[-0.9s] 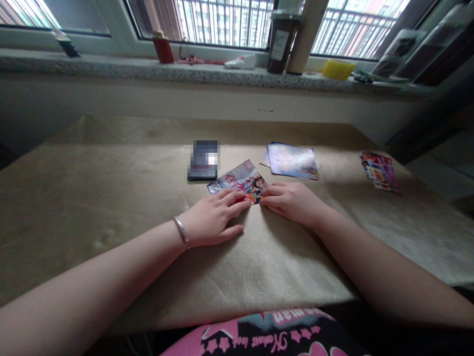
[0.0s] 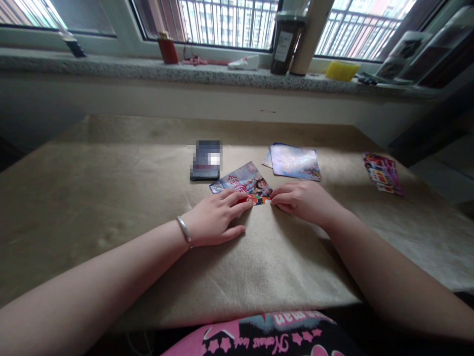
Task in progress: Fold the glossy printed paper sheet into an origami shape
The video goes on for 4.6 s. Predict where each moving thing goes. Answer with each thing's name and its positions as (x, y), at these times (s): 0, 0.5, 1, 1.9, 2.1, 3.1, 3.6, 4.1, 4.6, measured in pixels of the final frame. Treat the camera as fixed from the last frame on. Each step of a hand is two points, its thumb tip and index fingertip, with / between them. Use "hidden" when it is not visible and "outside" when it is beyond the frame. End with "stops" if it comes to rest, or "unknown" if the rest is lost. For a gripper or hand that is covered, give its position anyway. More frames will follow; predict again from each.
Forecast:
left hand: (247, 228)/(254, 203) (247, 229)/(255, 203) (248, 228)/(255, 202) (251, 225)/(258, 203) (253, 224)/(258, 203) (249, 220)/(255, 207) (240, 217)/(248, 210) (239, 217)/(247, 212) (233, 220)/(240, 213)
right hand: (276, 202)/(272, 207) (283, 200)/(279, 206) (292, 197)/(288, 205) (277, 203)/(270, 206) (273, 204)/(263, 207) (271, 205)/(261, 208) stops

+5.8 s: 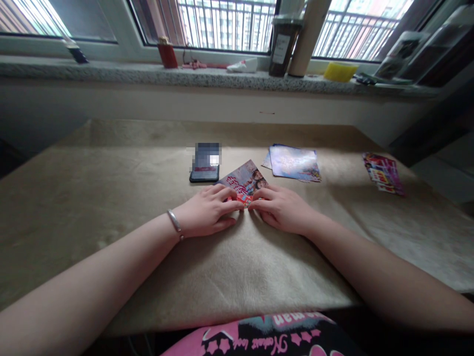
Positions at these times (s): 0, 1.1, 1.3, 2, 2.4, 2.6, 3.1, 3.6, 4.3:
colorful glossy folded paper sheet: (246, 185) (249, 190) (249, 190) (256, 191) (261, 205) (259, 207) (252, 203) (249, 200) (255, 196)
left hand: (236, 220)/(245, 208) (225, 218)/(225, 219) (226, 216)/(224, 218) (236, 218)/(247, 206) (239, 221)/(250, 220) (238, 217)/(249, 219) (232, 207)/(240, 195) (234, 215)/(244, 204) (235, 216)/(240, 202)
right hand: (260, 210)/(247, 209) (288, 200)/(278, 208) (291, 199)/(283, 208) (285, 193)/(271, 190) (276, 197)/(265, 189) (276, 199)/(264, 193) (279, 198)/(265, 195) (275, 203)/(265, 199) (272, 211)/(273, 212)

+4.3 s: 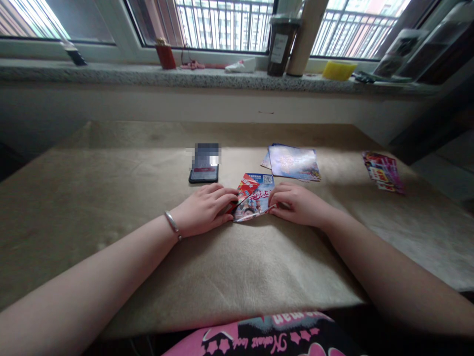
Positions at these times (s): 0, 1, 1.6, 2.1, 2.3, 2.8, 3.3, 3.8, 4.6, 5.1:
colorful glossy folded paper sheet: (253, 196) (259, 194) (264, 193) (264, 192) (264, 192) (266, 193) (267, 192) (258, 191) stops
left hand: (233, 216)/(239, 202) (235, 215)/(234, 211) (234, 216)/(245, 207) (237, 220)/(250, 208) (237, 222)/(249, 204) (237, 224)/(250, 210) (237, 221)/(251, 210) (236, 221)/(252, 210) (236, 217)/(245, 212) (236, 217)/(246, 212)
right hand: (270, 211)/(271, 212) (272, 199)/(280, 206) (273, 190)/(280, 198) (272, 193)/(280, 197) (273, 192)/(280, 197) (276, 188)/(281, 193) (279, 185)/(279, 176) (257, 202)/(256, 200) stops

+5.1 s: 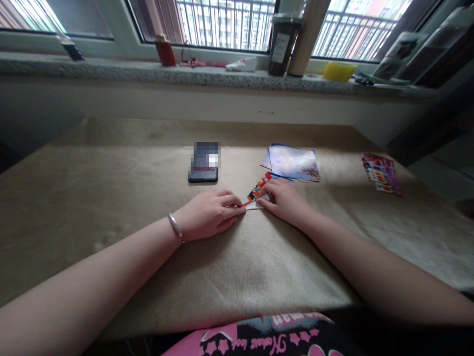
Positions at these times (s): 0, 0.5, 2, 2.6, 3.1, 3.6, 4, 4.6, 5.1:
right hand: (258, 200)/(260, 199) (258, 201)/(261, 200) (257, 201)/(258, 199) (257, 201)/(259, 199) (258, 202)/(259, 200) (255, 209)/(254, 206) (256, 211)/(248, 213) (258, 211)/(254, 212) (266, 208)/(263, 212)

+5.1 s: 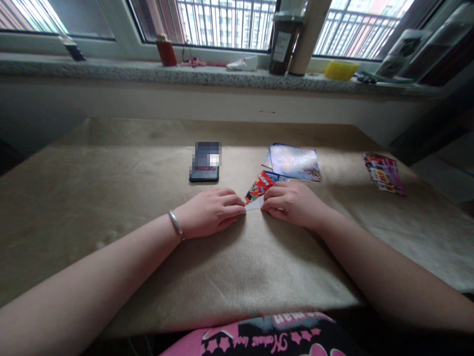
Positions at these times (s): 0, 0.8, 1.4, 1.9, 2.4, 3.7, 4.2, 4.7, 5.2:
left hand: (239, 218)/(247, 216) (232, 215)/(234, 217) (230, 215)/(230, 218) (231, 211)/(242, 206) (231, 211)/(241, 210) (231, 211)/(242, 210) (238, 217)/(244, 209) (234, 217)/(234, 212) (230, 205)/(237, 203)
right hand: (267, 207)/(264, 212) (266, 206)/(264, 211) (276, 204)/(274, 209) (268, 205)/(264, 210) (269, 204)/(264, 208) (284, 204)/(280, 211) (266, 203)/(262, 205) (274, 205)/(266, 209) (267, 204)/(265, 197)

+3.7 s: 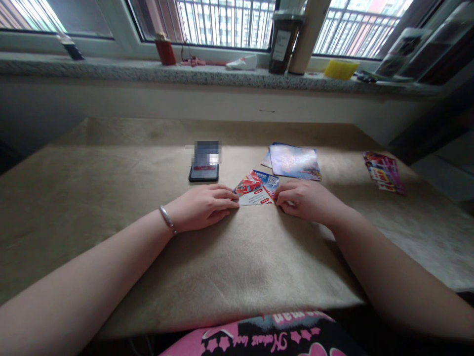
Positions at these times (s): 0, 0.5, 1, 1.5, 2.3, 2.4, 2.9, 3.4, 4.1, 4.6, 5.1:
colorful glossy folded paper sheet: (256, 189) (252, 188) (253, 188) (253, 190) (248, 196) (249, 196) (249, 196) (248, 196) (249, 197) stops
left hand: (230, 210)/(241, 209) (236, 216)/(243, 208) (232, 216)/(233, 211) (228, 204)/(236, 202) (238, 218)/(243, 205) (238, 215)/(241, 203) (238, 222)/(250, 207) (238, 221)/(252, 206) (237, 216)/(247, 200) (236, 209)/(238, 183) (235, 208)/(239, 191)
right hand: (283, 203)/(279, 210) (265, 202)/(261, 204) (273, 204)/(265, 208) (265, 203)/(264, 196) (266, 194)/(258, 187) (266, 194)/(258, 187) (260, 196)/(257, 182) (274, 184)/(271, 194) (263, 208)/(256, 196) stops

